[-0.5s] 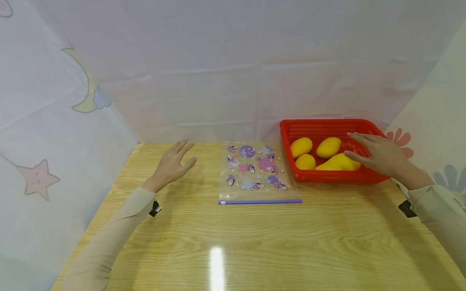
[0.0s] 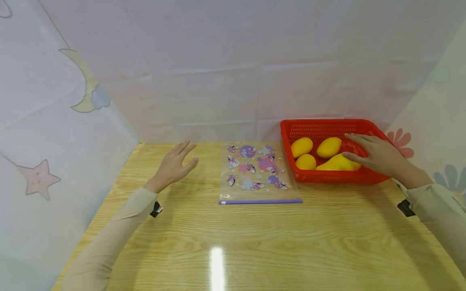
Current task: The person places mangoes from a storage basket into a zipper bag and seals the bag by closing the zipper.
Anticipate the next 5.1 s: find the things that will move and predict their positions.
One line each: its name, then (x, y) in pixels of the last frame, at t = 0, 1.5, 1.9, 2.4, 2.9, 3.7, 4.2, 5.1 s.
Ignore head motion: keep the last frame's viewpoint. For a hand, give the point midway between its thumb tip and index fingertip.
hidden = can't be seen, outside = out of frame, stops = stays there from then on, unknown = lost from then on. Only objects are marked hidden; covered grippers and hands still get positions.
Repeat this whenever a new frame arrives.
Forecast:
left hand: (201, 152) (208, 158) (211, 160) (213, 162) (214, 162) (215, 162) stops

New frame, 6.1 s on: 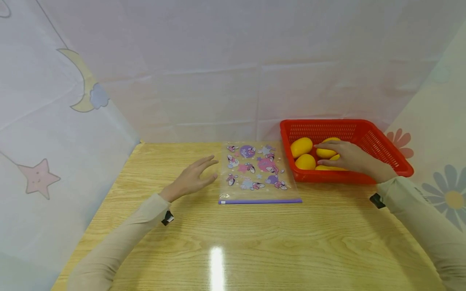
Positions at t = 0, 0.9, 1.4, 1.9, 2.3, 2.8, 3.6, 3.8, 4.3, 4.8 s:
left hand: (222, 169) (227, 177) (227, 177) (228, 179) (230, 183) (234, 191) (235, 202) stops
right hand: (324, 157) (317, 160) (314, 161) (311, 162) stops

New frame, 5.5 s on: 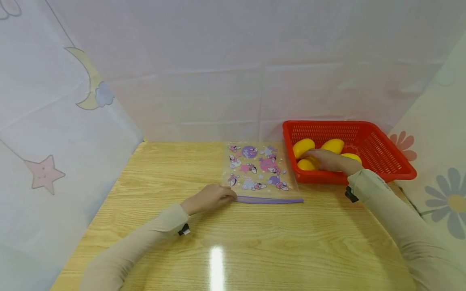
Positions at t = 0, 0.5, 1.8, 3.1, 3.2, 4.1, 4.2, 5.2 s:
yellow mango: (309, 165) (309, 165) (311, 163) (314, 157) (315, 158) (317, 154) (317, 154) (321, 152)
left hand: (240, 200) (240, 203) (241, 203) (243, 201) (243, 201) (243, 191) stops
right hand: (313, 162) (312, 165) (317, 163) (320, 158) (321, 158) (324, 154) (325, 154) (330, 154)

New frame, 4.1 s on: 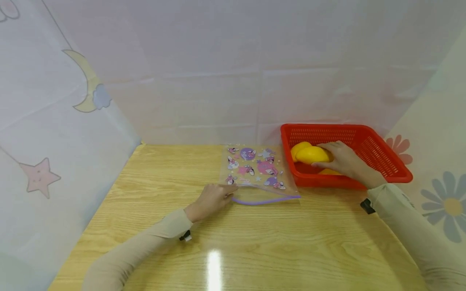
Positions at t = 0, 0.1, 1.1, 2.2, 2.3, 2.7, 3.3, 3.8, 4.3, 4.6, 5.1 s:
yellow mango: (314, 156) (314, 156) (318, 155) (314, 157) (313, 157) (310, 160) (304, 164) (299, 170) (293, 173) (290, 175) (285, 179)
right hand: (322, 157) (322, 156) (327, 156) (323, 159) (322, 160) (321, 162) (314, 167) (307, 172) (303, 176) (300, 177) (294, 180)

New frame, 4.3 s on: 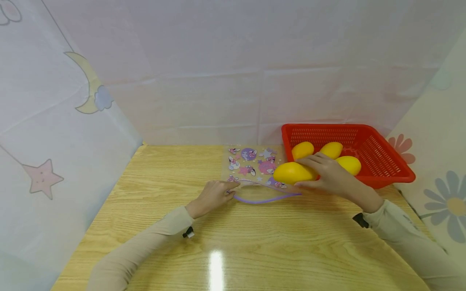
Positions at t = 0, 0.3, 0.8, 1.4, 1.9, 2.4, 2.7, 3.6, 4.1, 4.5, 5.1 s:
yellow mango: (294, 173) (291, 175) (286, 179) (280, 182) (275, 186) (270, 190) (267, 192) (262, 194) (260, 195) stops
right hand: (304, 176) (301, 177) (295, 181) (289, 185) (283, 187) (276, 191) (273, 193) (267, 198) (264, 198) (268, 200) (263, 201)

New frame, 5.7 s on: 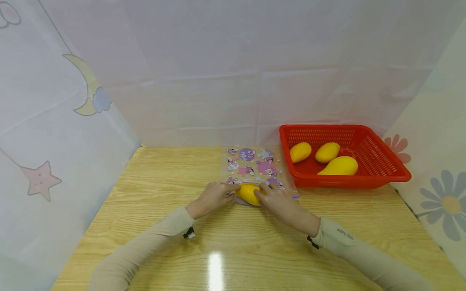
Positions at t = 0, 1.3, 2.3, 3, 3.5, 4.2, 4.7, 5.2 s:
right hand: (262, 198) (266, 192) (275, 188) (284, 179) (291, 173) (299, 170) (304, 169) (311, 165)

